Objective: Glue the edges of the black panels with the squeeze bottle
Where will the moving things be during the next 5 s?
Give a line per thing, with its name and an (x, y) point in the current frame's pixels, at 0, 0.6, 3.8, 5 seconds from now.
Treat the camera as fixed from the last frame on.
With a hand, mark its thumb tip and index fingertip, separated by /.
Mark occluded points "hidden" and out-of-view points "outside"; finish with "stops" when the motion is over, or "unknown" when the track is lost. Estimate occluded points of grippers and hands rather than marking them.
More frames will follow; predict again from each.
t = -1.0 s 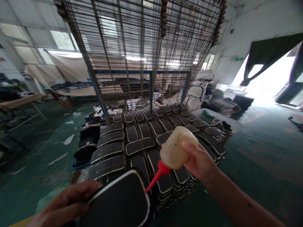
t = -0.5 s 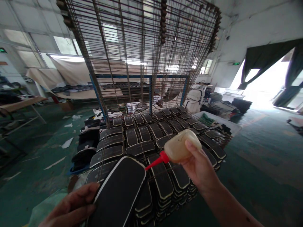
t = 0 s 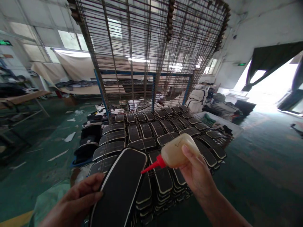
squeeze glue bottle with red nozzle: (177, 153) (165, 173) (161, 178) (177, 151)
black panel with white edging: (120, 188) (109, 209) hidden hidden
right hand: (182, 145)/(180, 144) (170, 168)/(169, 155) (165, 163)/(153, 167) (182, 143)/(177, 141)

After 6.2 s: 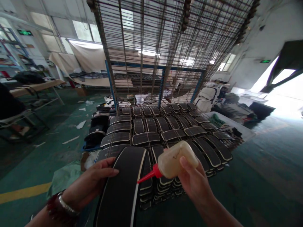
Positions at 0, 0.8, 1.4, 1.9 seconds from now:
squeeze glue bottle with red nozzle: (174, 161) (175, 170) (159, 145) (162, 167)
black panel with white edging: (123, 186) (113, 172) (133, 183) (134, 182)
left hand: (124, 172)/(128, 162) (106, 160)/(107, 154) (127, 177)/(125, 168) (128, 172)/(130, 163)
right hand: (181, 157)/(177, 146) (182, 169)/(178, 150) (163, 139)/(164, 136) (169, 160)/(165, 147)

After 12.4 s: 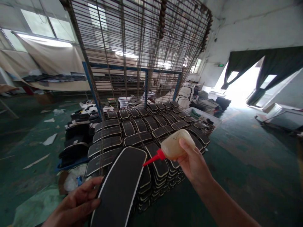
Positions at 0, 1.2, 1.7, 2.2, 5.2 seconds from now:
squeeze glue bottle with red nozzle: (175, 146) (158, 185) (163, 181) (161, 181) hidden
black panel with white edging: (120, 187) (102, 205) (96, 193) (97, 186) hidden
left hand: (104, 207)/(101, 173) (98, 189)/(101, 172) (83, 191)/(81, 179) (80, 195)/(81, 182) unknown
right hand: (180, 139)/(177, 138) (164, 184)/(161, 162) (169, 183)/(170, 158) (167, 185)/(170, 159) unknown

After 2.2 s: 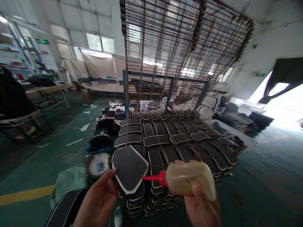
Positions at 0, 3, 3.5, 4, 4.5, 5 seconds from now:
squeeze glue bottle with red nozzle: (187, 179) hidden (156, 192) (179, 169) (190, 154) (191, 156)

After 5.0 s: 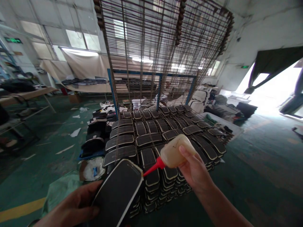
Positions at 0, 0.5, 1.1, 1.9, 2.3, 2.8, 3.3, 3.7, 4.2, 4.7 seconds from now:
squeeze glue bottle with red nozzle: (175, 153) (175, 155) (170, 164) (168, 190) (167, 199) (156, 168) (157, 181) (176, 173) (214, 171) (243, 170)
black panel with white edging: (117, 194) (118, 193) (116, 198) (109, 216) (106, 208) (116, 200) (128, 198) (144, 186) (190, 170) (232, 170)
left hand: (99, 209)/(116, 176) (108, 208)/(122, 180) (112, 203)/(120, 182) (114, 192)/(119, 179) (108, 185)/(111, 176) (115, 189)/(119, 175) (124, 189)/(130, 175) (139, 184)/(144, 169) (182, 171)/(185, 165) (228, 176)/(227, 160)
right hand: (181, 146)/(177, 143) (180, 148)/(177, 147) (175, 157)/(173, 154) (173, 191)/(172, 167) (173, 201)/(170, 173) (160, 162)/(158, 159) (163, 171)/(163, 160) (181, 169)/(178, 158) (219, 162)/(203, 167) (245, 163)/(231, 162)

